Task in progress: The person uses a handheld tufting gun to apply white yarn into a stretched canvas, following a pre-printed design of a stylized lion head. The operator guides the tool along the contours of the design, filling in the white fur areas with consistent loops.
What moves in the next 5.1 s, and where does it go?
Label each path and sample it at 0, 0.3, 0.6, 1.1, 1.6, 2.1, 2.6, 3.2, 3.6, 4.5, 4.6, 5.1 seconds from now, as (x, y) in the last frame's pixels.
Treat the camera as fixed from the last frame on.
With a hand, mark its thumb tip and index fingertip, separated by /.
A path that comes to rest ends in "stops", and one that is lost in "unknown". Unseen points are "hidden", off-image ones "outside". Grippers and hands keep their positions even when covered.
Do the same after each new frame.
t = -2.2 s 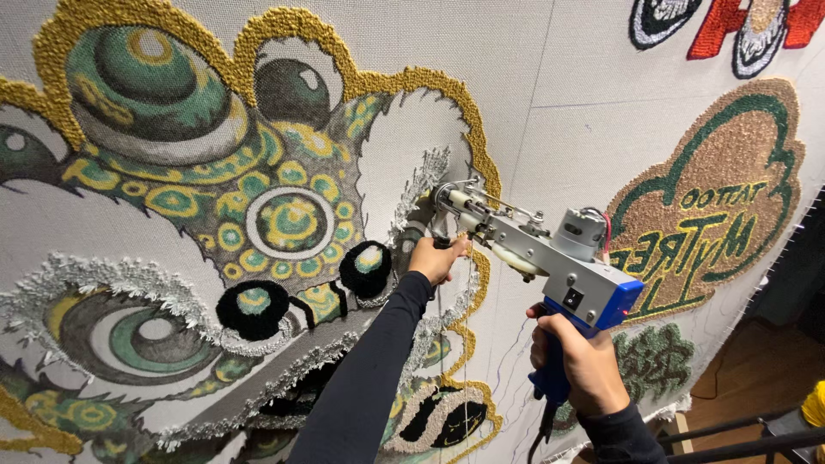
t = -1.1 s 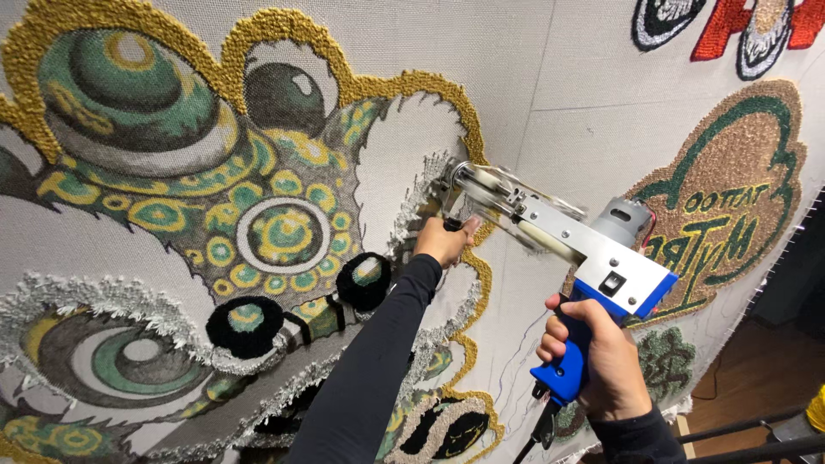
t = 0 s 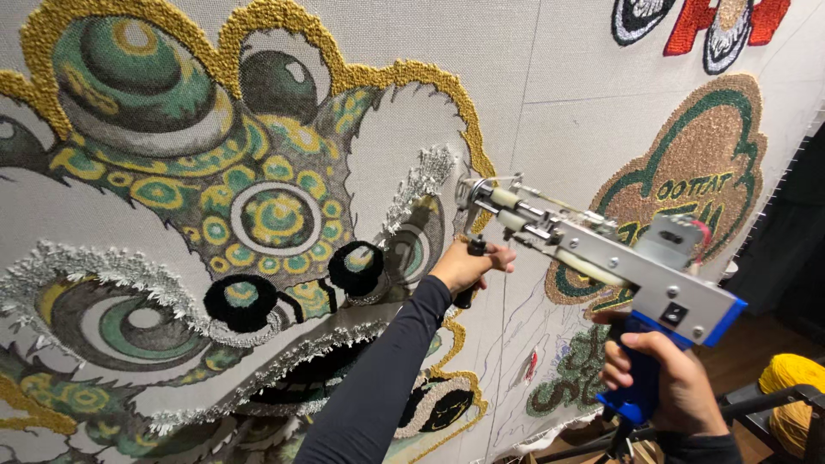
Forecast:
silver and blue tufting gun: (611, 260) (588, 268) (586, 265) (544, 248) (548, 241) (556, 237) (606, 267) (590, 282) (577, 273) (544, 239) (548, 240) (579, 252)
left hand: (509, 254)/(505, 257) (497, 267)/(494, 270) (494, 263)/(491, 265) (466, 236)/(458, 246) (460, 226)/(455, 236) (469, 220)/(458, 233) (508, 251)/(507, 258) (499, 272)/(494, 275) (490, 269)/(490, 269) (460, 224)/(459, 229) (463, 221)/(458, 227) (493, 241)/(493, 241)
right hand: (633, 339)/(603, 329) (610, 341)/(587, 340) (602, 334)/(597, 348) (540, 306)/(524, 304) (541, 301)/(523, 295) (551, 295)/(529, 290) (621, 340)/(614, 359) (605, 354)/(596, 360) (591, 341)/(561, 330) (540, 299)/(526, 298) (540, 296)/(524, 296) (587, 322)/(580, 326)

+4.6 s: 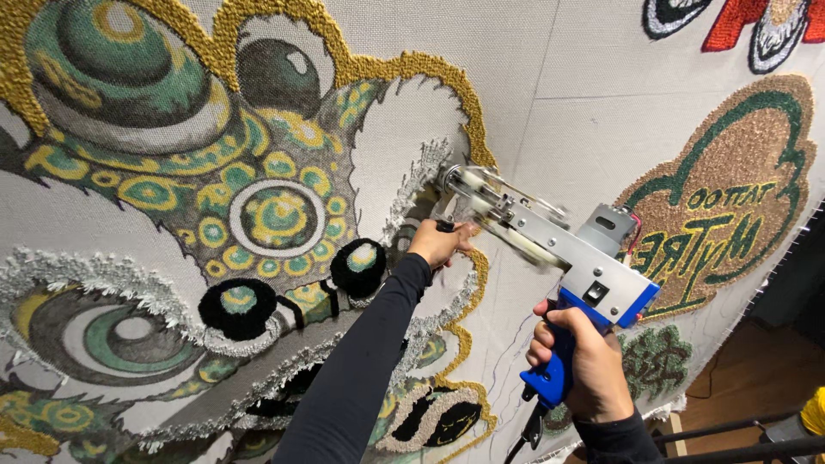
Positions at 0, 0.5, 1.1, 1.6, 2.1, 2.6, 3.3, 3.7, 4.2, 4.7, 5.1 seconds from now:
silver and blue tufting gun: (565, 250) (599, 265) (623, 298) (602, 300) (576, 278) (559, 262) (571, 246) (600, 264) (655, 296) (617, 298) (603, 296)
left hand: (473, 225)/(468, 230) (505, 248)/(504, 247) (522, 285)/(516, 283) (509, 285)/(504, 286) (490, 259)/(485, 265) (475, 246)/(473, 245) (481, 231)/(474, 234) (507, 244)/(498, 234) (530, 277)/(527, 283) (513, 282)/(510, 285) (504, 280)/(500, 282)
right hand: (555, 313)/(538, 311) (606, 343)/(597, 346) (645, 389)/(607, 372) (619, 377)/(582, 361) (580, 347)/(561, 332) (557, 328)/(536, 321) (563, 310)/(543, 307) (605, 338)/(596, 345) (673, 384)/(672, 410) (640, 383)/(633, 391) (619, 377)/(607, 378)

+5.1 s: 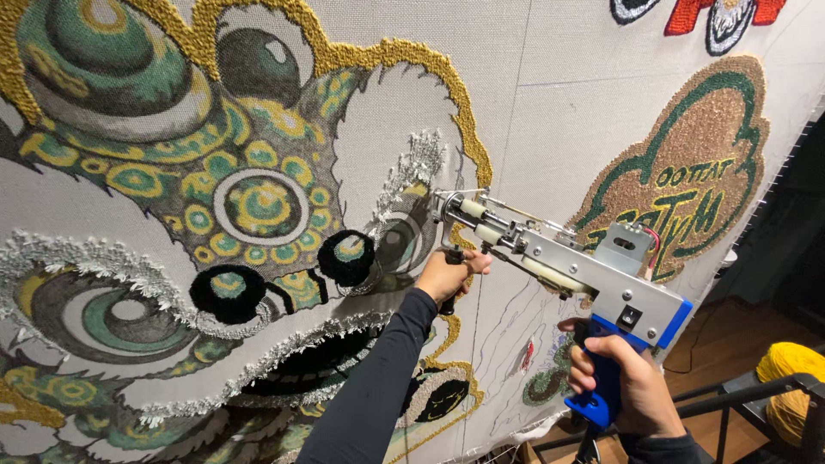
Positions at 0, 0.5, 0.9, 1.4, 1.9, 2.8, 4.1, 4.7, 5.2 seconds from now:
silver and blue tufting gun: (579, 268) (580, 273) (590, 277) (591, 273) (586, 271) (524, 241) (543, 228) (568, 237) (613, 266)
left hand: (487, 259)/(484, 261) (488, 258)/(484, 260) (493, 261)/(489, 265) (496, 263)/(491, 266) (494, 260)/(489, 264) (456, 232)/(453, 242) (455, 215)/(445, 231) (468, 234)/(473, 219) (506, 250)/(501, 259)
right hand: (594, 341)/(583, 344) (596, 342)/(585, 347) (606, 347)/(576, 336) (609, 344)/(585, 338) (605, 339)/(573, 329) (542, 306)/(543, 298) (542, 286)/(523, 283) (576, 298)/(557, 294) (622, 334)/(590, 320)

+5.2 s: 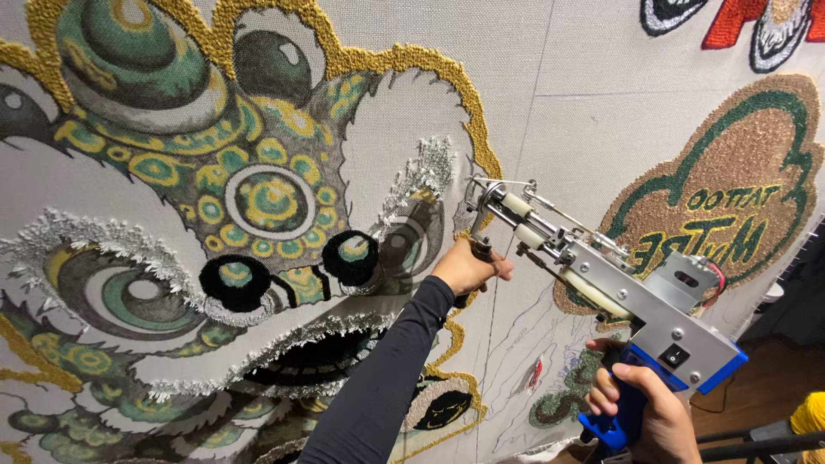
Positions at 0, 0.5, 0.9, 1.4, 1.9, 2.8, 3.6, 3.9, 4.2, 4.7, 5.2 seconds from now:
silver and blue tufting gun: (620, 291) (595, 309) (591, 332) (582, 337) (577, 338) (556, 336) (572, 343) (575, 342) (583, 343) (577, 343) (573, 341)
left hand: (508, 263)/(503, 272) (499, 286)/(496, 289) (497, 307)/(495, 312) (486, 316)/(487, 321) (481, 325)/(483, 330) (475, 312)/(464, 321) (481, 326)/(472, 330) (483, 326)/(472, 329) (491, 325)/(478, 332) (487, 329)/(476, 332) (484, 328)/(473, 329)
right hand: (621, 367)/(589, 347) (603, 382)/(577, 368) (599, 402)/(573, 386) (593, 408)/(564, 391) (587, 405)/(561, 390) (555, 401)/(538, 385) (588, 412)/(561, 395) (594, 413)/(566, 396) (602, 416)/(572, 396) (592, 418)/(562, 395) (584, 416)/(556, 395)

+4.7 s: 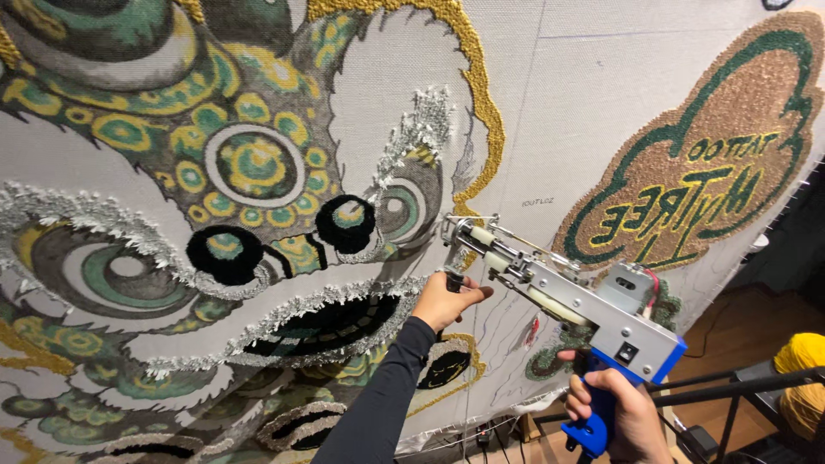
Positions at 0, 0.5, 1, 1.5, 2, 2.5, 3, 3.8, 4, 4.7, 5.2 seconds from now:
silver and blue tufting gun: (580, 304) (575, 303) (578, 303) (563, 295) (524, 289) (518, 284) (520, 283) (520, 278) (520, 274) (522, 268) (527, 260)
left hand: (487, 293)/(475, 297) (485, 293)/(472, 294) (485, 294)/(475, 294) (477, 287)/(467, 289) (445, 261)/(433, 271) (442, 249)/(431, 265) (446, 243)/(438, 262) (446, 233)/(440, 253) (446, 229)/(441, 250) (448, 222)/(444, 242) (452, 214)/(446, 237)
right hand: (594, 377)/(564, 356) (587, 376)/(558, 356) (591, 375)/(560, 354) (574, 364)/(546, 346) (505, 343)/(497, 333) (497, 339)/(490, 335) (501, 338)/(497, 331) (503, 332)/(503, 325) (504, 328)/(505, 323) (507, 320)/(508, 314) (516, 316)/(514, 308)

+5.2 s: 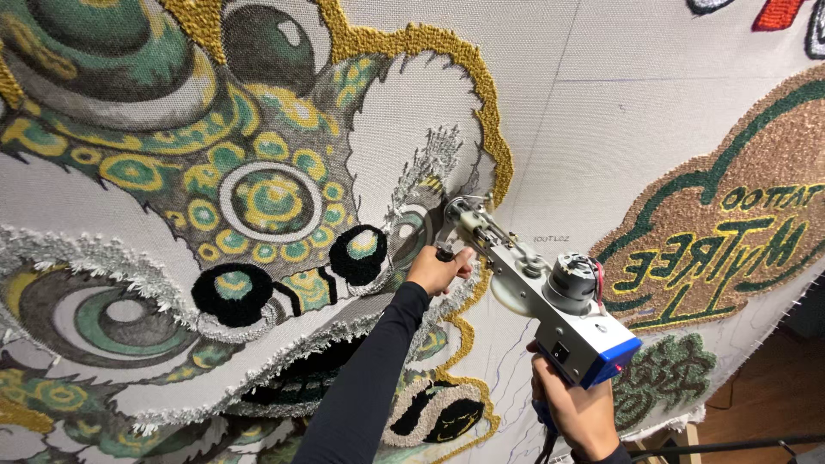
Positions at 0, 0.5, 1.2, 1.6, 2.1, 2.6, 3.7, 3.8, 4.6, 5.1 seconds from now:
silver and blue tufting gun: (548, 302) (549, 284) (545, 276) (545, 272) (553, 268) (560, 255) (630, 266) (652, 276) (633, 335) (614, 334)
left hand: (470, 250)/(464, 273) (473, 240)/(470, 261) (469, 235)/(458, 255) (472, 227)/(469, 248) (464, 227)/(446, 241) (463, 223)/(457, 244) (525, 247)/(522, 244) (534, 249)/(533, 253) (518, 319)/(522, 319) (505, 325)/(507, 329)
right hand: (538, 362)/(535, 353) (550, 347)/(548, 336) (555, 345)/(560, 328) (551, 339)/(550, 330) (547, 333)/(535, 324) (543, 325)/(530, 320) (637, 344)/(620, 338) (664, 358)/(631, 333) (650, 414)/(616, 390) (629, 411)/(600, 397)

